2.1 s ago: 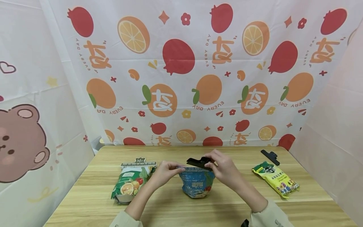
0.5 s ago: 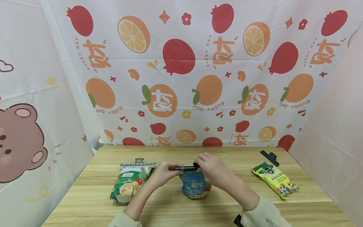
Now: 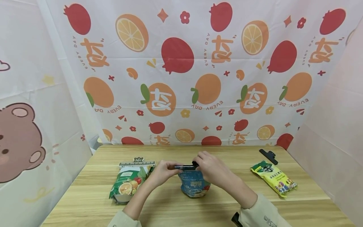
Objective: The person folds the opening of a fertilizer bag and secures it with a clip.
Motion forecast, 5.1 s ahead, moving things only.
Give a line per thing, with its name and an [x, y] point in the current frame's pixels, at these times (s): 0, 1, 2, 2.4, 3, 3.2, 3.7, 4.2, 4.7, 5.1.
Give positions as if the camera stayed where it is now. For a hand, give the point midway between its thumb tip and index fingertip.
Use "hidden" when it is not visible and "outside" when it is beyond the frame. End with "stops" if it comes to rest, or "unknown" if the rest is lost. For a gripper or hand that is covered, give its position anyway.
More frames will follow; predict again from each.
blue fertilizer bag: [194, 183] [196, 182] [196, 180] [195, 176] [195, 171] [194, 169] [196, 171] [196, 173] [196, 175] [196, 177]
black bag clip: [193, 166] [198, 165] [197, 163] [196, 159] [195, 150] [195, 149] [196, 150] [196, 153] [195, 158] [196, 160]
left hand: [174, 170] [174, 173] [179, 180] [177, 176] [177, 176] [176, 176] [178, 177] [179, 178] stops
right hand: [185, 167] [205, 164] [196, 178] [196, 175] [195, 175] [196, 176] [196, 179] stops

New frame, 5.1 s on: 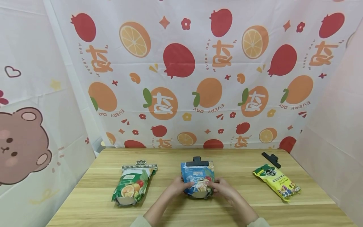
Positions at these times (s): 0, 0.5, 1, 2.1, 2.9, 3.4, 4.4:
left hand: [182, 183] [182, 181] [180, 180] [183, 181] [185, 181] [186, 182] [186, 177]
right hand: [199, 184] [198, 184] [200, 184] [203, 185] [204, 184] [203, 185] [208, 185]

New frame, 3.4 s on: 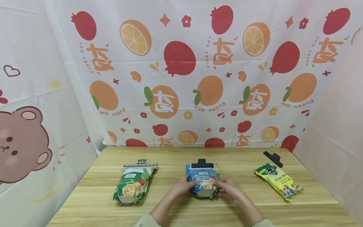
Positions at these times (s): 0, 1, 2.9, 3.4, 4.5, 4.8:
yellow and green fertilizer bag: [279, 181] [279, 181] hidden [273, 184] [271, 184] [268, 182]
left hand: [186, 180] [187, 176] [259, 193] [256, 191] [255, 186] [252, 183]

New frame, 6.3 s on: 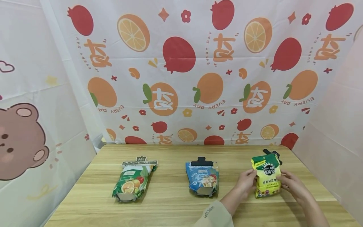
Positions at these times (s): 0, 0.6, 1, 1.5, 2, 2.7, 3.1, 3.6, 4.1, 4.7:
yellow and green fertilizer bag: [267, 176] [267, 175] [267, 176] [268, 177] [268, 176] [266, 179] [266, 181] [267, 182] stops
left hand: [248, 172] [248, 171] [249, 172] [250, 173] [250, 173] [250, 174] [249, 170] [256, 176] stops
right hand: [269, 175] [269, 177] [274, 172] [273, 169] [280, 163] [262, 172] [261, 173] [262, 174] [264, 176] [261, 178]

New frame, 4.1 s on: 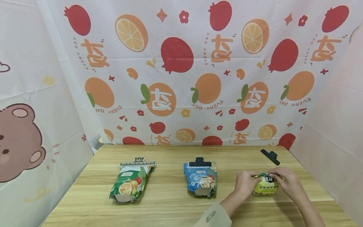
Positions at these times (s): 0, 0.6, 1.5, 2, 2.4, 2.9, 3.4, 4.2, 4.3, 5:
right hand: [261, 176] [259, 178] [264, 177] [268, 171] [267, 173] [266, 175] [264, 174] [263, 176] [263, 176] [262, 171]

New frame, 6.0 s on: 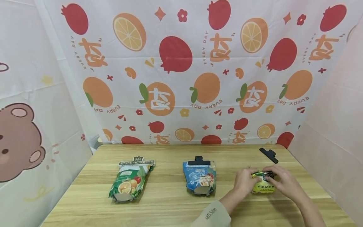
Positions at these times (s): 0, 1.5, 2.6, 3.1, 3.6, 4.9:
right hand: [255, 176] [262, 175] [269, 171] [269, 172] [268, 170] [266, 170]

